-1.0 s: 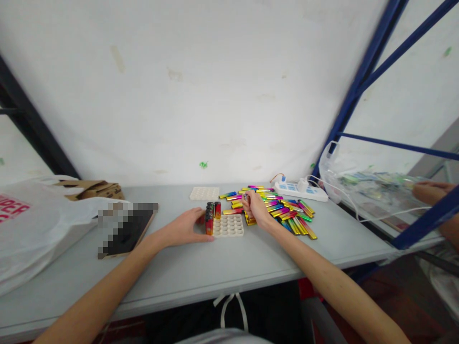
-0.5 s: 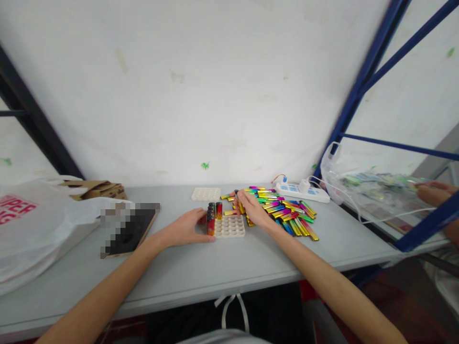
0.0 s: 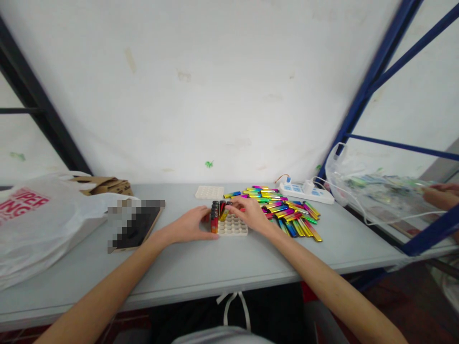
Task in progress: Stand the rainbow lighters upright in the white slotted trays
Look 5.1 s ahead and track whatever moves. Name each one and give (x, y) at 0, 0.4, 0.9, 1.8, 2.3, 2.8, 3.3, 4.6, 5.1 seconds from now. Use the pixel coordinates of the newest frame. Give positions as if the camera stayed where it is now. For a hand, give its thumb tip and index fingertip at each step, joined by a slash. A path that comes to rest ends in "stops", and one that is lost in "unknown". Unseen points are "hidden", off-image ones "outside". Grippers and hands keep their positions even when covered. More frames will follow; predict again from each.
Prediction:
blue and gold lighter: hidden hidden hidden (262, 207) (244, 198) (242, 199) (224, 215) stops
green and gold lighter: hidden hidden hidden hidden hidden hidden hidden (263, 190) (247, 198)
right hand: (226, 207)/(229, 210) (222, 212)/(231, 213) (284, 220)/(286, 221) (255, 199)/(254, 201) (234, 193)/(242, 206) (235, 196)/(237, 203) (225, 211)/(231, 216) (260, 189)/(260, 194) (245, 187)/(244, 202)

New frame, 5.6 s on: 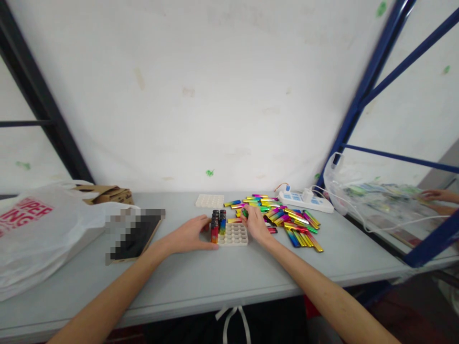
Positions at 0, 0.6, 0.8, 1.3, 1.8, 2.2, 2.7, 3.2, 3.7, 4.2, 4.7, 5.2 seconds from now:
green and gold lighter: (245, 214) (229, 230) (226, 231) (223, 230) (222, 229) (222, 229) (222, 229) (222, 229) (222, 229) (222, 229) hidden hidden
red and gold lighter: hidden hidden hidden hidden (266, 230) (264, 227) (256, 194) (242, 209) (244, 212) (235, 228) (222, 234) (221, 234)
right hand: (236, 213)/(235, 215) (228, 220)/(231, 223) (225, 223)/(231, 226) (222, 227)/(231, 229) (256, 222)/(256, 221) (269, 227)/(266, 227) (254, 187)/(253, 194) (238, 201)/(244, 214) (237, 208)/(243, 218) (230, 217)/(234, 223) (222, 233)/(226, 231) (232, 212)/(238, 219)

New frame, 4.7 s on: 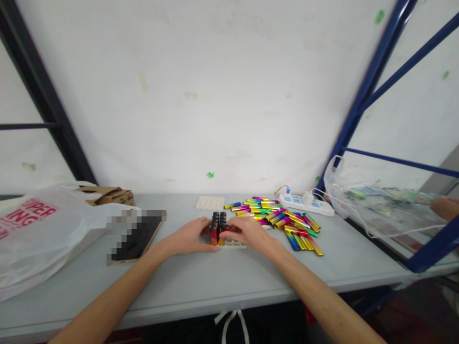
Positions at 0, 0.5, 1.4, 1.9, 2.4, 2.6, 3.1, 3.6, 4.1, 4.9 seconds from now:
magenta and gold lighter: hidden hidden (245, 196) (243, 207) (245, 212) (244, 212) (231, 220) stops
red and gold lighter: hidden hidden hidden hidden hidden hidden hidden (240, 225) (240, 221) (248, 206)
right hand: (222, 235)/(226, 233) (232, 215)/(238, 221) (244, 195)/(242, 197) (239, 202)/(237, 212) (235, 209)/(242, 220) (235, 207)/(240, 217) (230, 217)/(236, 223) (237, 219)/(235, 220) (239, 222)/(238, 220) (243, 200)/(244, 209)

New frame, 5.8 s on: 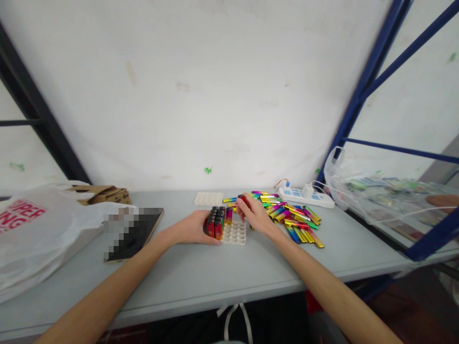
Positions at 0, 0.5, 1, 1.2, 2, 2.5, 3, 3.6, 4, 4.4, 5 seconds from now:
red and gold lighter: (245, 203) (237, 217) (229, 221) (228, 224) (225, 222) (228, 212) (227, 215) (227, 215) (227, 215) (226, 215) hidden
blue and gold lighter: (231, 200) (231, 200) (231, 200) (231, 200) (242, 205) (239, 194) (242, 203) (245, 200) (242, 199) (231, 216) (228, 218)
left hand: (219, 243)/(222, 221) (220, 244)/(222, 220) (219, 244)/(222, 221) (216, 252)/(217, 226) (214, 247)/(214, 224) (223, 235)/(213, 222) (221, 237)/(217, 221) stops
right hand: (237, 200)/(241, 209) (232, 210)/(237, 217) (228, 215)/(236, 221) (237, 203)/(237, 207) (240, 211)/(238, 208) (239, 192)/(236, 195) (237, 194)/(233, 199) (243, 190)/(246, 206) (242, 189)/(238, 205) (228, 206)/(230, 209) (225, 214)/(229, 212)

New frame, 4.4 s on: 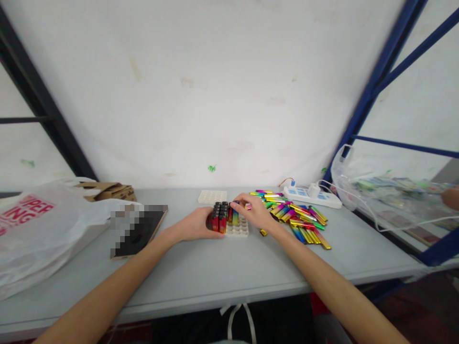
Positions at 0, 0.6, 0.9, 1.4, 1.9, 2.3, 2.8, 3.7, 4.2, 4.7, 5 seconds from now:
magenta and gold lighter: hidden hidden hidden hidden (252, 202) (253, 197) (248, 199) (246, 202) (251, 198) (237, 217) (232, 220)
right hand: (232, 204)/(235, 208) (229, 213)/(233, 210) (229, 213)/(233, 210) (247, 194)/(246, 195) (248, 206)/(249, 205) (248, 191)/(255, 199) (246, 188)/(248, 206) (243, 190)/(248, 209) (249, 186)/(250, 205) (235, 205)/(237, 209) (228, 215)/(232, 214)

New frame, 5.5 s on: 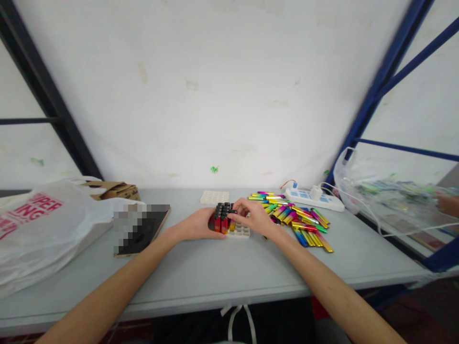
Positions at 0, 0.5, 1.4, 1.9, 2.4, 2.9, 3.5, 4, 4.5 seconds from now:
blue and gold lighter: hidden (256, 198) (258, 193) (257, 198) (255, 199) (254, 198) (252, 201) (235, 223) (234, 224)
right hand: (229, 217)/(233, 215) (258, 198)/(255, 195) (258, 195)/(256, 194) (251, 190)/(253, 201) (246, 194)/(252, 207) (244, 195)/(250, 207) (244, 196)/(244, 203) (229, 221)/(231, 217) (229, 226)/(229, 221)

